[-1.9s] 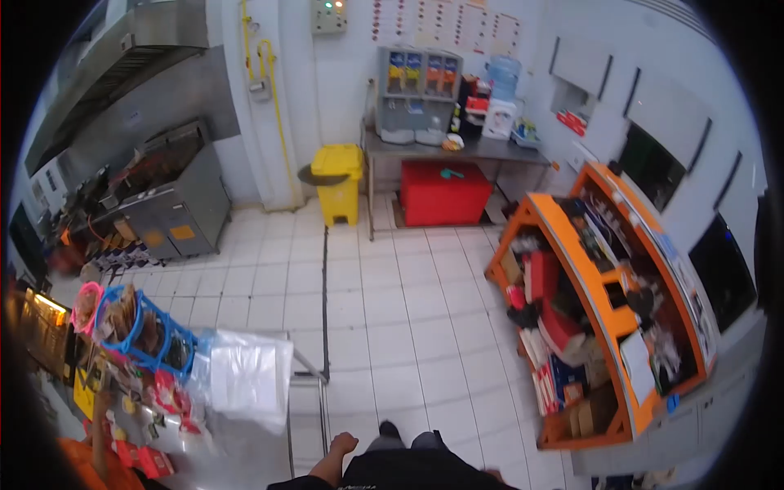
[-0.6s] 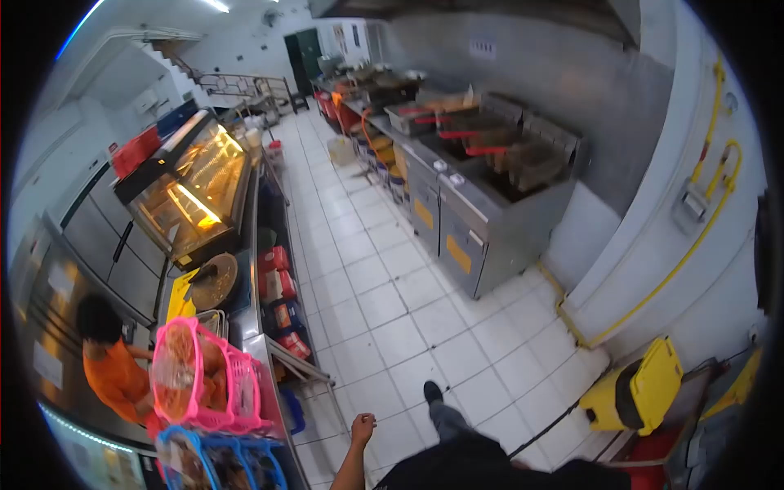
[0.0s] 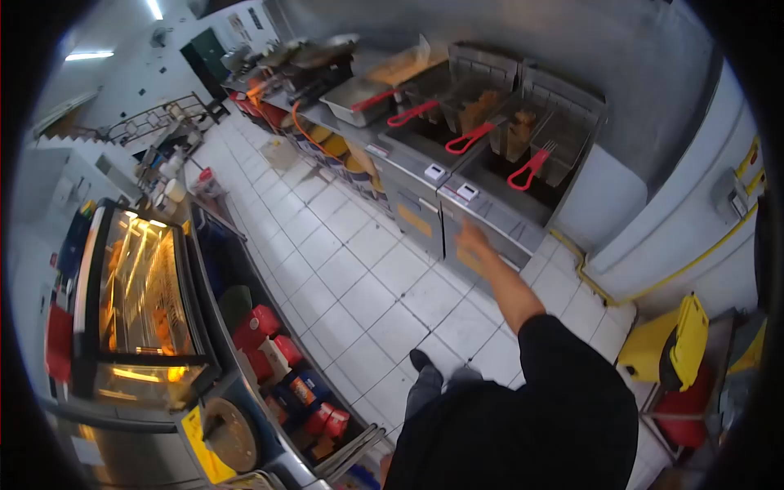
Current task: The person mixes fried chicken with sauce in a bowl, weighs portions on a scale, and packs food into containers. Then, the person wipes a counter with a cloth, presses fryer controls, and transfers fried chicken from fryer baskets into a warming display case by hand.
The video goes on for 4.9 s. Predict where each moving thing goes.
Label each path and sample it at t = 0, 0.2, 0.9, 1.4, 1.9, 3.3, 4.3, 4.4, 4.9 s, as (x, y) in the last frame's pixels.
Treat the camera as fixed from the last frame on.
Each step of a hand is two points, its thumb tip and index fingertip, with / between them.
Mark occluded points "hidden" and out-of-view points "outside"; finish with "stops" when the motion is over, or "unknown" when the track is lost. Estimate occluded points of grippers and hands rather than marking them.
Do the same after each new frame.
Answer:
sliding glass door of warming case: (165, 263) (165, 263) (165, 263) (165, 263) (165, 263) (165, 263) (143, 257) (143, 266) (128, 283)
left hand: (397, 450)/(397, 451) (337, 392)/(340, 394) (313, 287)/(313, 288) (300, 242)/(302, 247) (295, 229)/(297, 234) (248, 296)/(249, 301) (151, 224)/(147, 225) (153, 226)/(147, 229) (148, 239)/(143, 245)
right hand: (456, 242)/(465, 223) (454, 210)/(465, 192) (429, 180)/(442, 168) (418, 176)/(427, 172) (415, 178)/(429, 170) (367, 196)/(369, 200) (253, 214)/(257, 216) (249, 216)/(253, 218) (175, 228)/(177, 229)

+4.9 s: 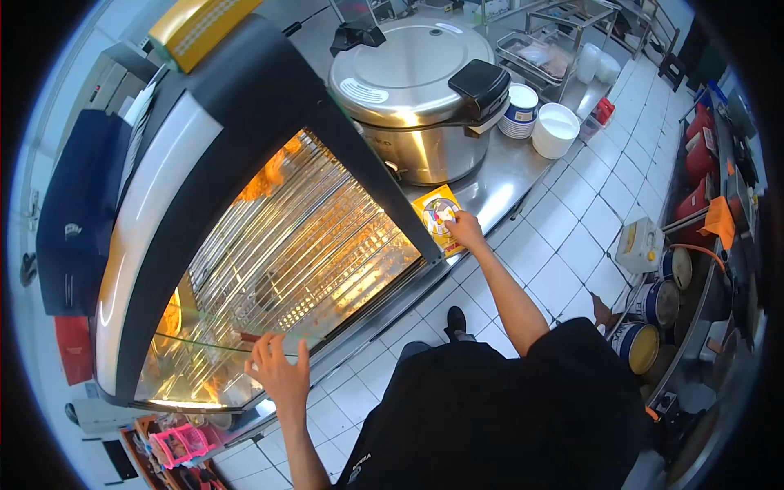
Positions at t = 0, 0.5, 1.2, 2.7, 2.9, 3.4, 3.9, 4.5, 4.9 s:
sliding glass door of warming case: (202, 367) (219, 367) stops
clear plastic glove: (441, 217) (441, 214) hidden (505, 325) (505, 360) (460, 449) outside outside outside
left hand: (303, 346)/(284, 339) (402, 337)/(393, 329) (396, 325)/(388, 318) (490, 333)/(497, 319) (481, 357)/(491, 346) (486, 434)/(494, 431) (507, 488)/(524, 480) outside outside
right hand: (449, 221)/(452, 219) (448, 227)/(446, 221) (451, 213)/(447, 206) (523, 325)/(519, 329) (509, 374)/(513, 361) (501, 455)/(513, 445) outside outside outside

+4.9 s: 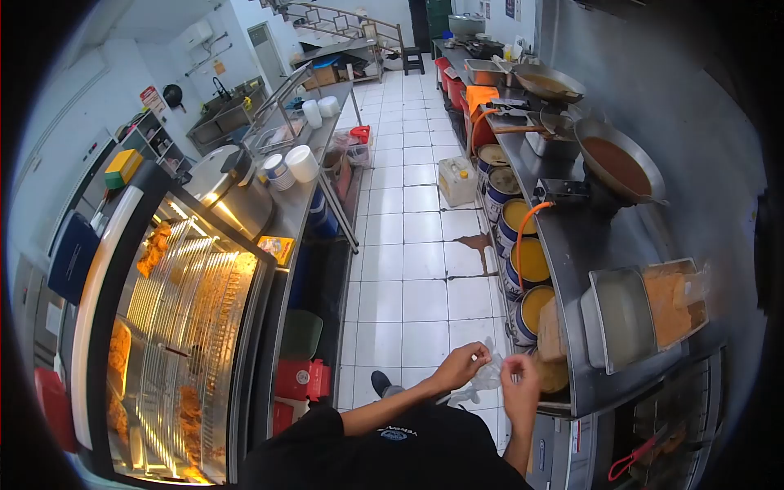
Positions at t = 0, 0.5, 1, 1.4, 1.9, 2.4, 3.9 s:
clear plastic glove: (483, 374) (485, 371) (502, 348) (524, 348) (550, 393) (601, 459) hidden
left hand: (489, 359)/(487, 357) (490, 371)/(489, 365) (503, 374)/(503, 366) (502, 373)/(506, 365) (514, 412)/(518, 407) (553, 479)/(560, 482) outside
right hand: (501, 367)/(506, 363) (491, 373)/(488, 380) (520, 361)/(507, 355) (525, 351)/(524, 347) (566, 408)/(563, 377) (618, 477)/(629, 438) unknown

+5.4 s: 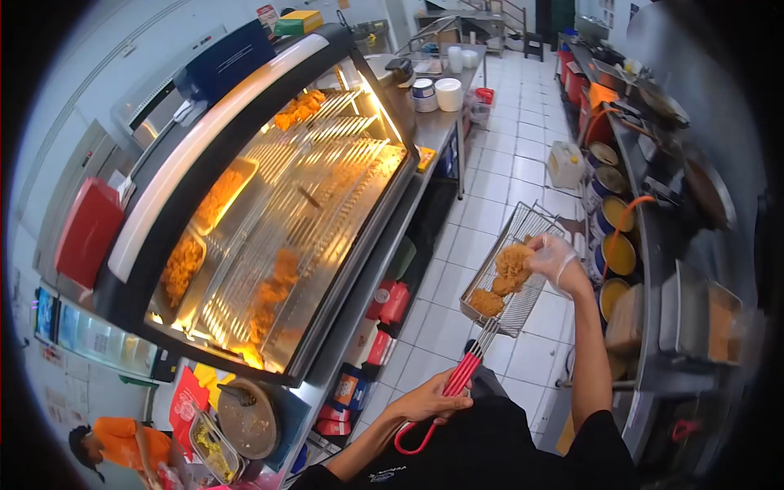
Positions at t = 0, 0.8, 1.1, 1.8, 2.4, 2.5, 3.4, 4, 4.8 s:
wire fryer basket with red handle: (512, 272) (463, 186) (459, 181) (472, 172) (461, 174) (460, 180) (453, 181) (450, 183) (448, 194)
large fried chicken piece: (513, 261) (355, 119) stops
fried chicken piece: hidden hidden (449, 145) (476, 160) (345, 125) (345, 126) (345, 126) (345, 126) hidden
fried chicken piece: (503, 285) (450, 166) (438, 143) (441, 133) (437, 131) (437, 132) (350, 103) (316, 122) (317, 142)
fried chicken piece: (486, 301) (440, 175) (429, 150) (430, 137) (427, 134) (419, 149) (405, 150) (409, 152) (413, 179)
small fried chicken piece: hidden hidden hidden hidden hidden hidden (434, 135) (435, 140) (436, 156)
left hand: (474, 401)/(469, 387) (448, 218)/(443, 223) (438, 202)/(433, 202) (441, 189)/(440, 189) (437, 196)/(433, 198) (435, 198)/(432, 200) (429, 198)/(426, 200) (431, 199)/(427, 200) (464, 201)/(455, 207)
right hand: (528, 259)/(530, 254) (354, 124)/(355, 120) (476, 149)/(482, 150) (473, 162)/(478, 165) (352, 124)/(353, 110) (384, 120)/(385, 114) (364, 132)/(363, 125) (321, 152)/(327, 150) (463, 194)/(462, 191)

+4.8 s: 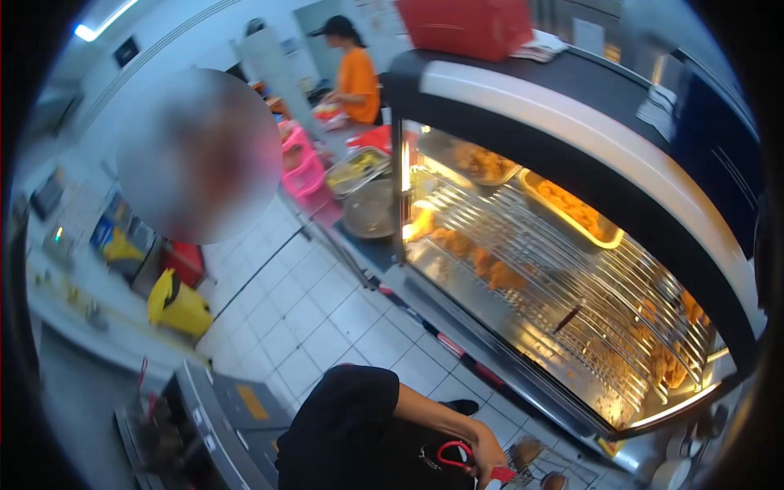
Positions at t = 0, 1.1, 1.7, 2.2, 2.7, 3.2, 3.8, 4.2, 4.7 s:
wire fryer basket with red handle: (539, 468) (440, 463) (379, 425) (373, 409) (402, 416) (381, 427) (385, 430) (393, 447) (376, 453)
fried chicken piece: (527, 453) (534, 439) (627, 406) (654, 364) (645, 354) (643, 338) (634, 356) stops
small fried chicken piece: (554, 481) (454, 454) (387, 409) (376, 395) (408, 401) (381, 414) (386, 411) (394, 430) (378, 435)
left hand: outside/(483, 481) outside/(390, 483) (357, 472)/(351, 467) (369, 470)/(366, 465) (377, 474)/(378, 471) (383, 481)/(379, 479) outside outside outside
right hand: (556, 473)/(561, 472) (541, 439)/(551, 422) (633, 401)/(645, 387) (650, 357)/(662, 348) (638, 354)/(650, 350) (645, 330)/(652, 329) (444, 412)/(444, 405) (398, 430)/(403, 416) (397, 427)/(398, 423)

